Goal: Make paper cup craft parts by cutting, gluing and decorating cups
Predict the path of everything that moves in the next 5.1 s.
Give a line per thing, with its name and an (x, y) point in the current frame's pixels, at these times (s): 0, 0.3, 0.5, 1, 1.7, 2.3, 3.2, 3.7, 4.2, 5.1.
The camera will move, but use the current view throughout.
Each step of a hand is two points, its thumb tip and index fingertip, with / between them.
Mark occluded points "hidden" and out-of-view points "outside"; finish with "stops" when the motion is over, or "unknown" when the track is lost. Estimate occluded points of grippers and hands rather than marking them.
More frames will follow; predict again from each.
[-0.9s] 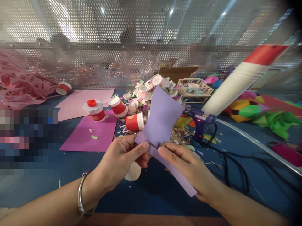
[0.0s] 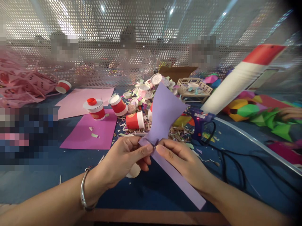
lavender paper sheet: (164, 113) (164, 113) (152, 123) stops
lavender paper strip: (172, 173) (172, 175) (172, 179) (133, 154) (139, 156) (148, 139) (154, 143) (155, 146) (157, 147) (135, 134)
dark red-handled scissors: (156, 147) (156, 147) (156, 146) (157, 155) (160, 161) (163, 168) (163, 168) (163, 168) (163, 168) (161, 160)
left hand: (156, 145)/(150, 158) (156, 145)/(150, 158) (158, 148)/(151, 159) (136, 128)/(132, 128) (142, 132)/(139, 132) (152, 148)/(154, 151) (153, 151)/(153, 154) (152, 152)/(151, 157) (156, 151)/(151, 153) (140, 130)/(138, 133)
right hand: (157, 144)/(163, 161) (156, 144)/(161, 161) (157, 143)/(163, 160) (150, 155)/(157, 157) (151, 163)/(144, 155) (149, 146)/(155, 151) (156, 140)/(161, 141) (158, 137)/(162, 141) (158, 138)/(162, 144) (158, 163)/(162, 163)

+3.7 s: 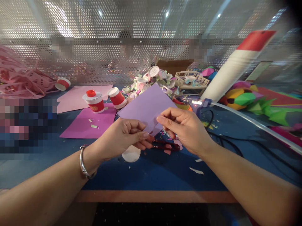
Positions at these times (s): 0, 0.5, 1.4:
lavender paper strip: (153, 127) (155, 128) (134, 117)
left hand: (151, 134)/(150, 138) (154, 131)/(150, 136) (138, 112)/(137, 116)
right hand: (156, 118)/(160, 124) (156, 118)/(160, 126) (157, 147)/(161, 147)

